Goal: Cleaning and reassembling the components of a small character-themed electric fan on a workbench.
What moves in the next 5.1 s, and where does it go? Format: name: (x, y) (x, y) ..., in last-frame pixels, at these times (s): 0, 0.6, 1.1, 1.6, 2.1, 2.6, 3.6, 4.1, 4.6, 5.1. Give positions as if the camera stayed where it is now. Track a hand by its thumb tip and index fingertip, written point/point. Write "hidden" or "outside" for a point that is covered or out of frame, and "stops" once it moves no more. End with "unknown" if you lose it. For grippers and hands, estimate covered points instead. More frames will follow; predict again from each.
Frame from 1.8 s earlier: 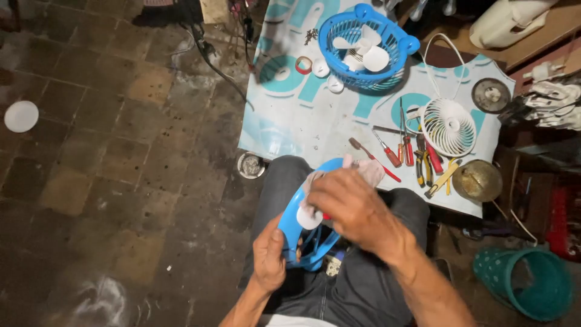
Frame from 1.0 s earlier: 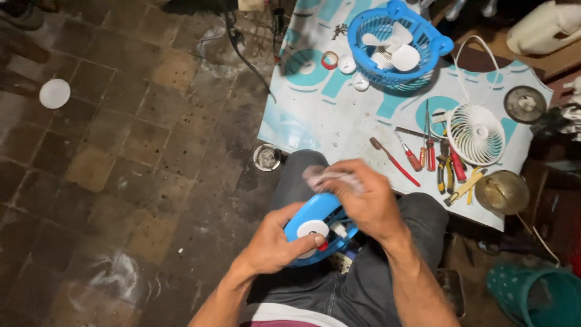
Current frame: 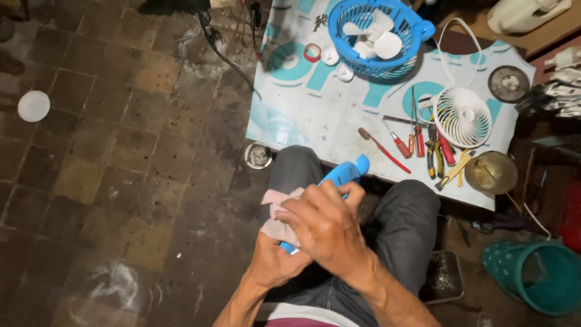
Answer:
blue cartoon-face fan front grille: (330, 193) (311, 178) (300, 180) (310, 180) (332, 201) (306, 163) (313, 167) (322, 186) (354, 213) (336, 200)
pale pink cloth: (282, 216) (290, 225) (287, 227) (291, 233) (298, 266) (260, 252) (345, 242) (318, 247) (304, 235) (313, 246)
left hand: (313, 245)/(302, 243) (278, 217)/(280, 205) (265, 225)/(275, 208) (280, 228)/(287, 214) (272, 245)/(280, 232) (224, 233)/(253, 215) (235, 209)/(254, 192) (222, 201)/(252, 216) (255, 213)/(278, 212) (237, 210)/(263, 198)
right hand: (278, 213)/(282, 210) (297, 211)/(302, 200) (287, 209)/(279, 206) (300, 211)/(303, 201) (299, 233)/(314, 258) (322, 247)/(310, 242) (365, 260)/(393, 239) (315, 258)/(313, 271) (293, 282)/(282, 248) (325, 270)/(307, 231)

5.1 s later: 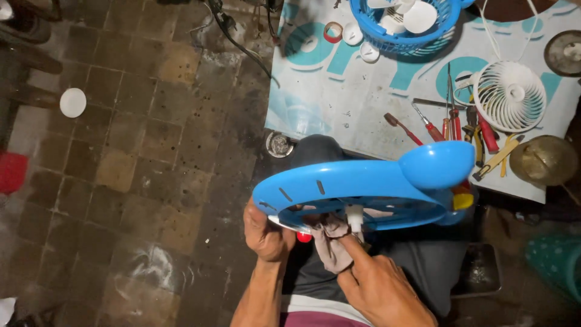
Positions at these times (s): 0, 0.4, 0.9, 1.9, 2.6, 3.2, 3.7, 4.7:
blue cartoon-face fan front grille: (356, 196) (379, 221) (363, 211) (357, 168) (364, 198) (352, 130) (389, 141) (386, 194)
pale pink cloth: (332, 243) (320, 252) (326, 246) (368, 231) (424, 203) (421, 200) (426, 254) (483, 198)
left hand: (251, 208)/(278, 195) (269, 223)/(295, 221) (268, 214)/(287, 199) (322, 179)/(326, 186) (333, 174)/(342, 203) (358, 195)/(339, 174) (380, 207)/(382, 204) (309, 150)/(327, 180)
right hand: (345, 270)/(326, 227) (313, 292)/(336, 301) (327, 266)/(323, 269) (384, 232)/(377, 225) (428, 195)/(418, 183) (438, 189)/(443, 175) (446, 194)/(462, 170) (461, 150)/(470, 148)

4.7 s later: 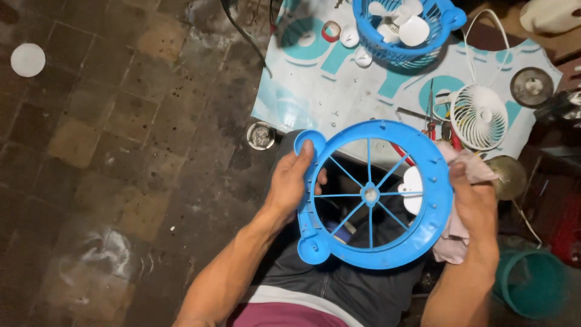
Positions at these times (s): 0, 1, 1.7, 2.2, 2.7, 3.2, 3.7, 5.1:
blue cartoon-face fan front grille: (370, 193) (345, 138) (380, 113) (376, 115) stops
pale pink cloth: (459, 204) (428, 169) (399, 175) (359, 166) (336, 182) (365, 185) (385, 199) (395, 207)
small red-handled screwdriver: (414, 139) (414, 139) (414, 139) (414, 139) (417, 139) (405, 197) (434, 221) hidden
left hand: (309, 140)/(322, 173) (313, 145)/(309, 157) (368, 114)/(349, 124) (331, 167)/(340, 149) (308, 161)/(334, 156) (362, 181)/(366, 181) (384, 191)/(379, 182) (404, 212)/(395, 210)
right hand: (447, 158)/(452, 158) (447, 143)/(437, 149) (421, 167)/(419, 160) (436, 156)/(388, 159) (421, 146)/(424, 134) (375, 207)/(393, 170) (413, 223)/(428, 204) (405, 211)/(409, 230)

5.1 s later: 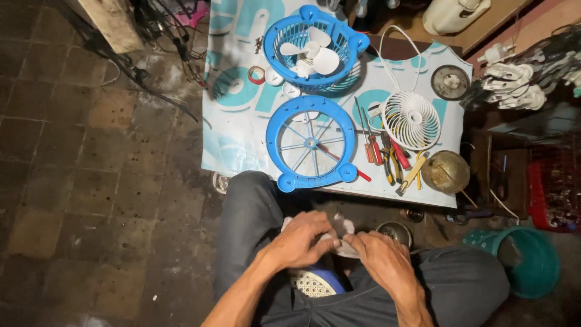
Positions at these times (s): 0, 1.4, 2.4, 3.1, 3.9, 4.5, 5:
blue cartoon-face fan front grille: (311, 143) (312, 142) (264, 143) (257, 138) (293, 150) (289, 154) (294, 156)
pale pink cloth: (334, 236) (331, 215) (316, 244) (322, 240) (331, 240) (334, 257) (332, 243)
small red-handled screwdriver: hidden (355, 205) (333, 223) (340, 222) (348, 221) (340, 224) (346, 223)
left hand: (338, 241)/(331, 241) (276, 149)/(263, 149) (246, 193)/(255, 194) (260, 207)/(256, 190) (255, 199)/(268, 201) (244, 201)/(260, 202) (252, 195)/(267, 200)
right hand: (347, 236)/(358, 253) (349, 207)/(344, 199) (320, 221)/(314, 211) (330, 217)/(330, 210) (335, 215)/(334, 205) (326, 224)/(322, 217) (334, 217)/(332, 211)

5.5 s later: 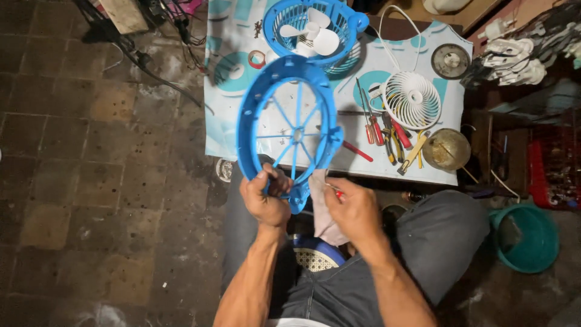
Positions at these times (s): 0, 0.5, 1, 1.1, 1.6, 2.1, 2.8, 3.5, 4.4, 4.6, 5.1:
blue cartoon-face fan front grille: (292, 132) (265, 131) (296, 135) (292, 134) (296, 138) (281, 138) (294, 145) (273, 140) (286, 150) (291, 144) (278, 142)
pale pink cloth: (325, 211) (332, 211) (342, 215) (355, 215) (340, 211) (349, 215) (344, 204) (344, 199) (360, 192) (351, 188) (370, 208)
small red-handled screwdriver: (337, 192) (348, 192) (355, 192) (363, 190) (352, 191) (354, 188) (356, 187) (359, 189) (379, 182) (365, 183) (385, 192)
left hand: (263, 174)/(277, 177) (223, 168)/(241, 171) (245, 174)/(261, 176) (242, 174)/(259, 177) (248, 175)/(263, 179) (231, 174)/(247, 177) (246, 171)/(259, 177) (220, 173)/(237, 178) (228, 178)/(243, 182) (235, 180)/(250, 183) (223, 175)/(237, 178)
right hand: (327, 190)/(324, 183) (334, 189)/(332, 180) (341, 192)/(336, 184) (347, 192)/(343, 184) (336, 189)/(335, 184) (341, 188)/(336, 180) (344, 184)/(340, 178) (346, 182)/(343, 176) (363, 174)/(362, 167) (353, 177)/(353, 170) (364, 192)/(363, 181)

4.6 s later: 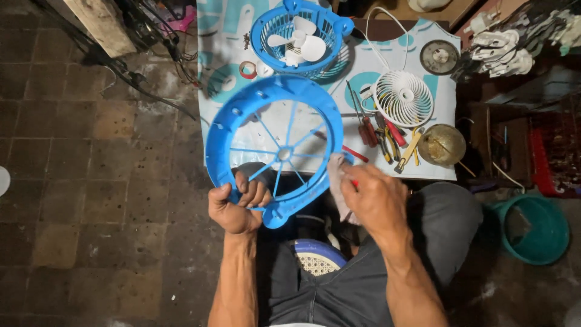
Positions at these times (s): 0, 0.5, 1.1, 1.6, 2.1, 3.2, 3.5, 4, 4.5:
blue cartoon-face fan front grille: (280, 150) (266, 149) (272, 144) (290, 153) (282, 148) (266, 139) (288, 141) (274, 138) (270, 135)
pale pink cloth: (340, 189) (360, 207) (330, 222) (347, 234) (338, 229) (315, 217) (305, 194) (337, 223) (306, 191)
small red-handled screwdriver: (354, 183) (373, 191) (340, 202) (339, 196) (344, 200) (328, 199) (333, 198) (341, 198) hidden
left hand: (227, 189)/(242, 191) (215, 185)/(229, 187) (228, 193)/(244, 192) (250, 206)/(262, 201) (240, 205)/(254, 198) (236, 200)/(244, 195) (263, 202)/(270, 198) (246, 189)/(259, 188) (247, 185)/(258, 186)
right hand: (341, 178)/(341, 172) (354, 192)/(351, 181) (323, 202)/(320, 195) (333, 201)/(326, 201) (328, 205)/(325, 199) (313, 199)/(314, 190) (311, 204)/(311, 200) (328, 201)/(322, 193) (317, 198)/(309, 196)

